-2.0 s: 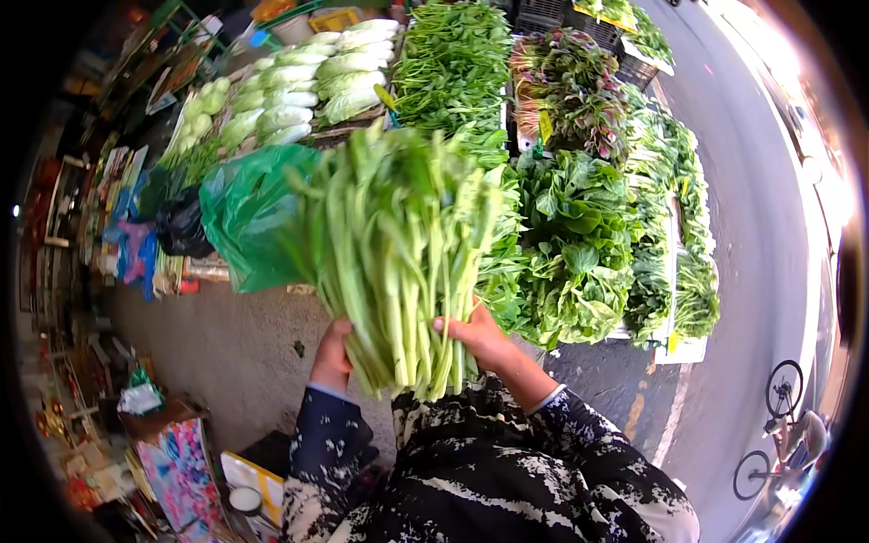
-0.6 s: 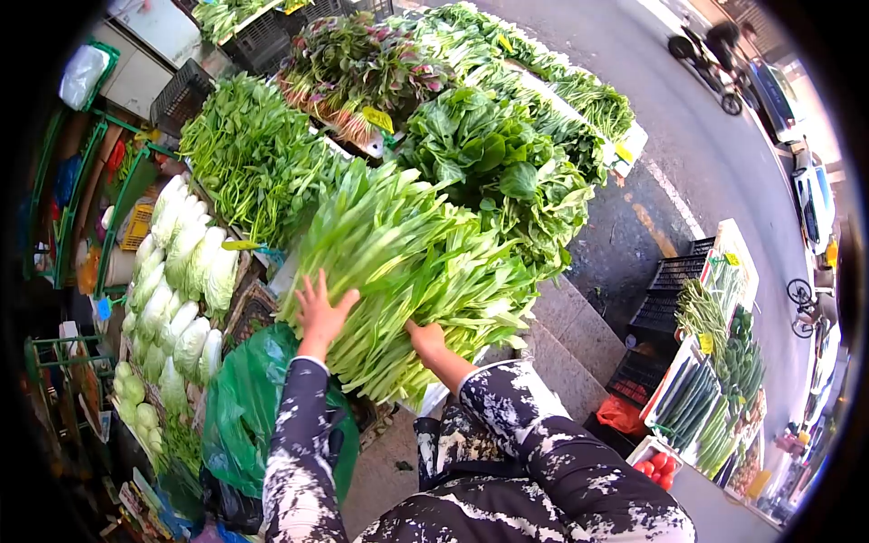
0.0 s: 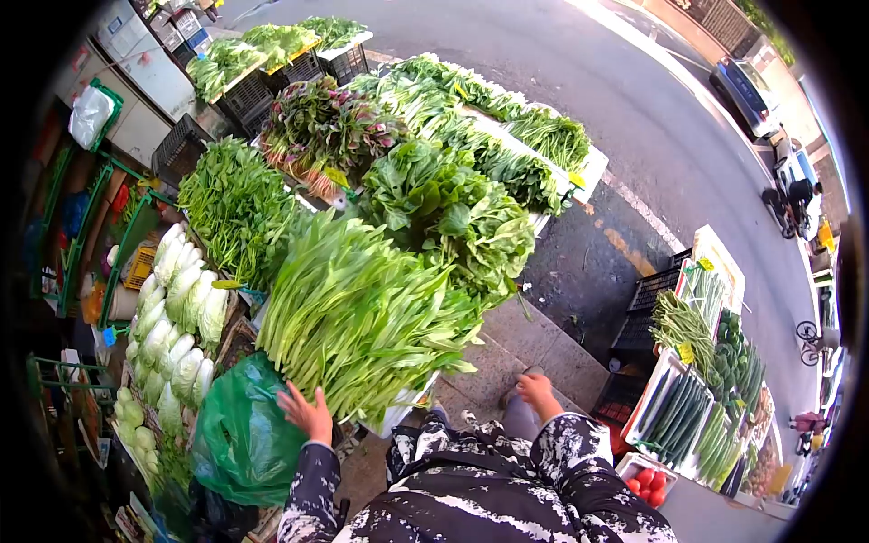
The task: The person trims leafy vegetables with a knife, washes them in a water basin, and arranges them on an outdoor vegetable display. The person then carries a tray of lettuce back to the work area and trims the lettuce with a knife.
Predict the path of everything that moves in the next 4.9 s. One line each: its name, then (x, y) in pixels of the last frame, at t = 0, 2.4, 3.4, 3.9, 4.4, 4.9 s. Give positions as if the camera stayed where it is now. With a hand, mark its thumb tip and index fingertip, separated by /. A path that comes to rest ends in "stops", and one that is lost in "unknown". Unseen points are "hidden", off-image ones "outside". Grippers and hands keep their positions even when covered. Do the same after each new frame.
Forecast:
left hand: (319, 391)/(286, 383) (522, 328)/(510, 329) (535, 300)/(522, 297) (595, 258)/(585, 255) unknown
right hand: (521, 377)/(520, 379) (784, 427)/(777, 417) (652, 349)/(653, 355) (784, 307)/(780, 304) unknown

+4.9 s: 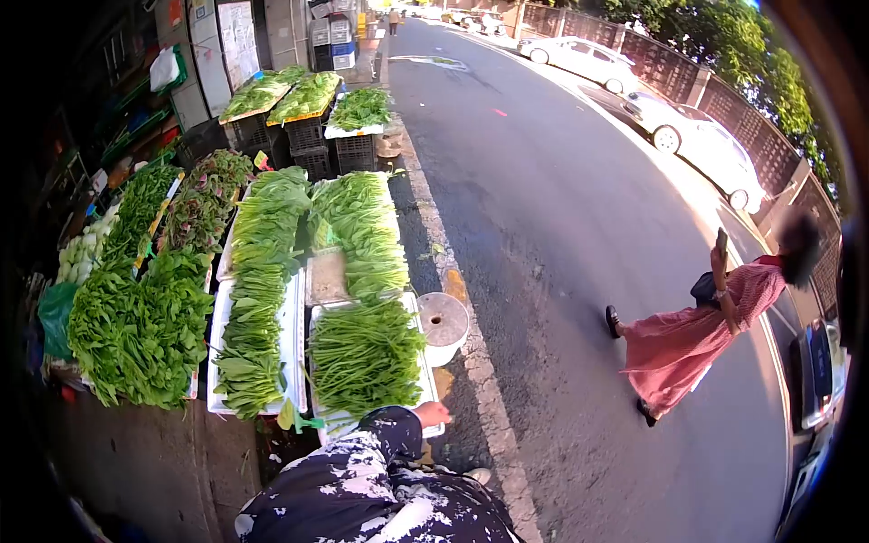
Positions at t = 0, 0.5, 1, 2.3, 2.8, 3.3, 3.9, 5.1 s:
left hand: (449, 421)/(444, 416) (417, 399)/(406, 404) (502, 222)/(496, 226) (412, 131)/(410, 137) (386, 148)/(389, 151) (351, 130)/(352, 136) (354, 125)/(352, 132) (350, 119)/(350, 122)
right hand: (554, 509)/(547, 509) (646, 323)/(645, 321) (592, 309)/(591, 314) (514, 155)/(514, 156) (381, 91)/(381, 93) (350, 105)/(344, 107) (330, 76)/(330, 81) (353, 110)/(348, 112)

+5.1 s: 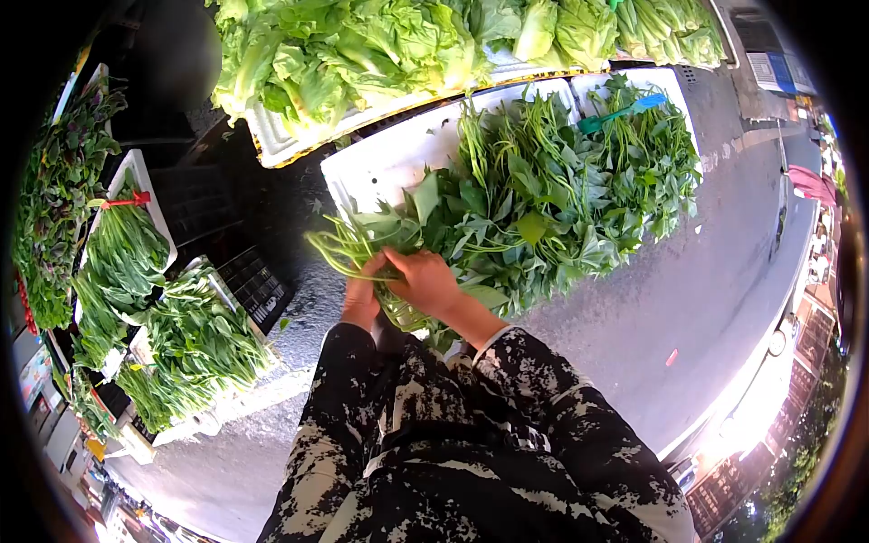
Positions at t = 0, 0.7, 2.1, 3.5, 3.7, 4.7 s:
bunch of sweet potato leaves: (387, 265) (378, 292) (413, 305) (436, 228) stops
large bunch of sweet potato leaves: (543, 183) (543, 183) (543, 183) (543, 183) (557, 159) (557, 178)
left hand: (379, 254)/(380, 246) (357, 279)/(357, 272) (400, 260)/(388, 249) (522, 212)/(483, 202) (528, 208)/(490, 204) (487, 230)/(474, 222)
right hand: (396, 274)/(392, 244) (573, 251)/(570, 241) (427, 263)/(430, 251) (539, 212)/(546, 200) (554, 174)/(582, 155) (546, 203)/(573, 174)

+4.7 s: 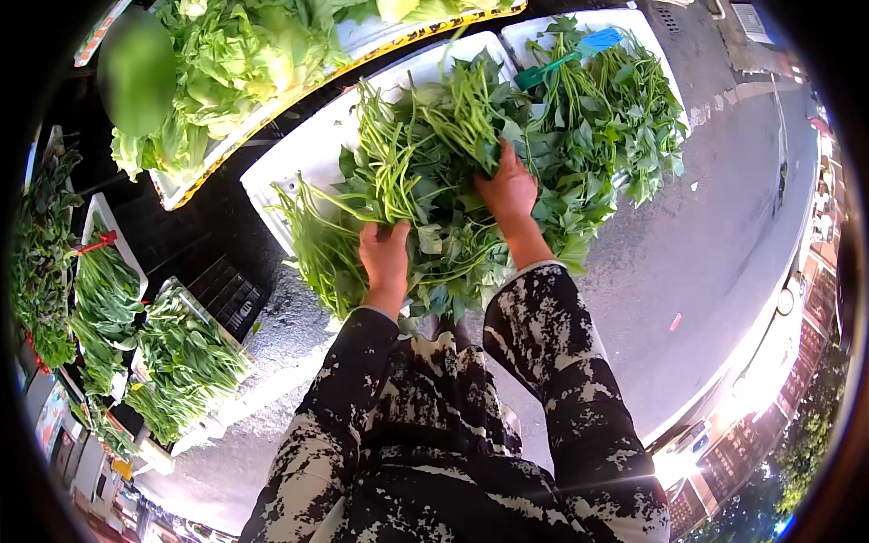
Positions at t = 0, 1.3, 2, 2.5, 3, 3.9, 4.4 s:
bunch of sweet potato leaves: (390, 190) (409, 154) (398, 193) (374, 208) (359, 225) (354, 204) (365, 218)
large bunch of sweet potato leaves: (472, 149) (618, 231) (657, 250) (453, 167) (432, 177) (441, 202) (439, 185)
bunch of sweet potato leaves: hidden (568, 111) (568, 111) (568, 111) (568, 111) (591, 111) (589, 114)
left hand: (402, 222)/(390, 214) (430, 150)/(389, 161) (406, 195)/(397, 187) (377, 199)/(349, 191) (358, 219)/(352, 213) (357, 209)/(318, 205) (457, 231)/(411, 180)
right hand: (476, 179)/(506, 140) (604, 265)/(626, 241) (651, 269)/(674, 249) (440, 197)/(487, 135) (428, 222)/(461, 162) (603, 112)/(617, 108) (600, 118)/(611, 122)

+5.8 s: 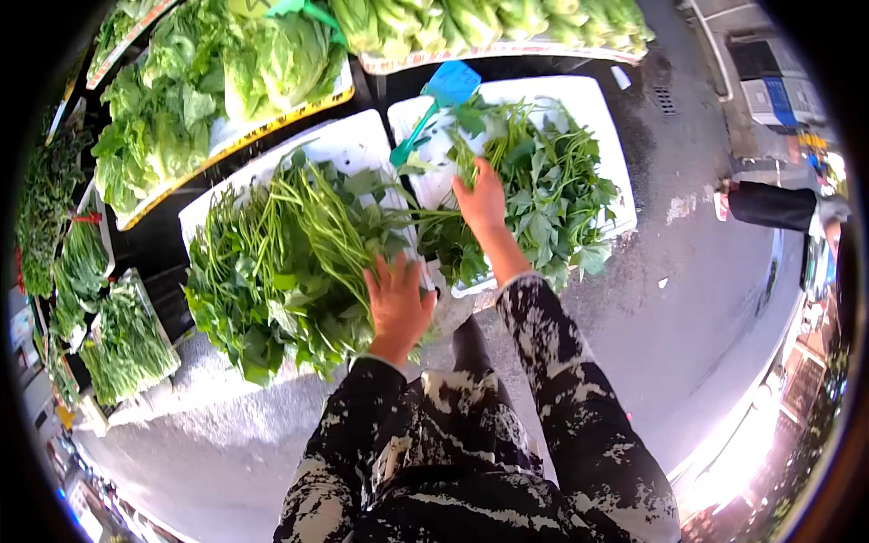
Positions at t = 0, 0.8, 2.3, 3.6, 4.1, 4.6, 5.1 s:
bunch of sweet potato leaves: (356, 251) (338, 249) stops
small bunch of sweet potato leaves: (468, 183) (365, 267) (345, 241) (265, 321) (265, 321) (338, 269) (343, 273)
blue price tag with green clip: (437, 106) (437, 106) (477, 166) (427, 216) (458, 150) (430, 133) (389, 167)
left hand: (427, 294)/(413, 265) (360, 324)/(363, 302) (412, 253)/(412, 240) (408, 258)/(386, 235) (462, 267)/(435, 230) (426, 290)/(417, 270) (417, 288)/(416, 281)
right hand: (455, 178)/(481, 161) (392, 201)/(421, 184) (440, 176)/(455, 163) (401, 231)/(409, 223) (437, 163)/(446, 159) (413, 156)/(428, 150) (397, 204)/(420, 199)

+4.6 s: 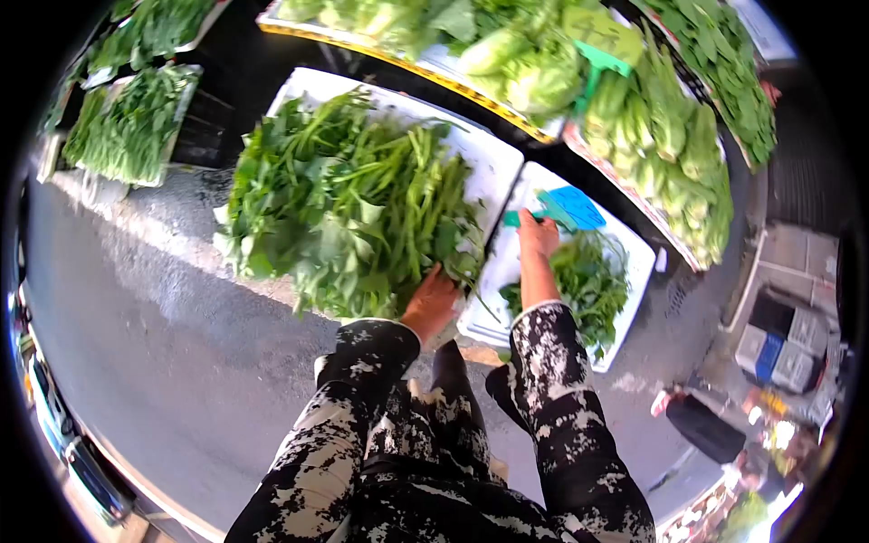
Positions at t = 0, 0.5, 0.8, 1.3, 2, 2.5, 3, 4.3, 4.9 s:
small bunch of sweet potato leaves: (448, 251) (427, 252) (431, 253) (445, 242) hidden hidden hidden hidden hidden
blue price tag with green clip: (557, 212) (517, 210) stops
bunch of sweet potato leaves: (570, 285) (570, 285) (570, 285) (570, 285) (576, 291) (565, 290) (547, 286) (524, 280) (533, 283)
small bunch of sweet potato leaves: (606, 292) (606, 292) (606, 292) (606, 292) (609, 303) (606, 313) (613, 320) (569, 355) (599, 311)
left hand: (453, 312)/(457, 291) (450, 306)/(451, 299) (447, 299)/(448, 288) (446, 311)/(453, 291) (571, 280)/(558, 255) (559, 284)/(544, 255) (533, 277)/(528, 256) (517, 279)/(504, 252) (536, 295)/(517, 278)
right hand: (522, 211)/(533, 216) (489, 235)/(501, 244) (457, 264)/(464, 259) (501, 292)/(513, 280) (608, 300)/(614, 301) (648, 329)/(651, 332) (626, 299)/(619, 300) (588, 353)/(583, 358) (608, 303)/(611, 317)

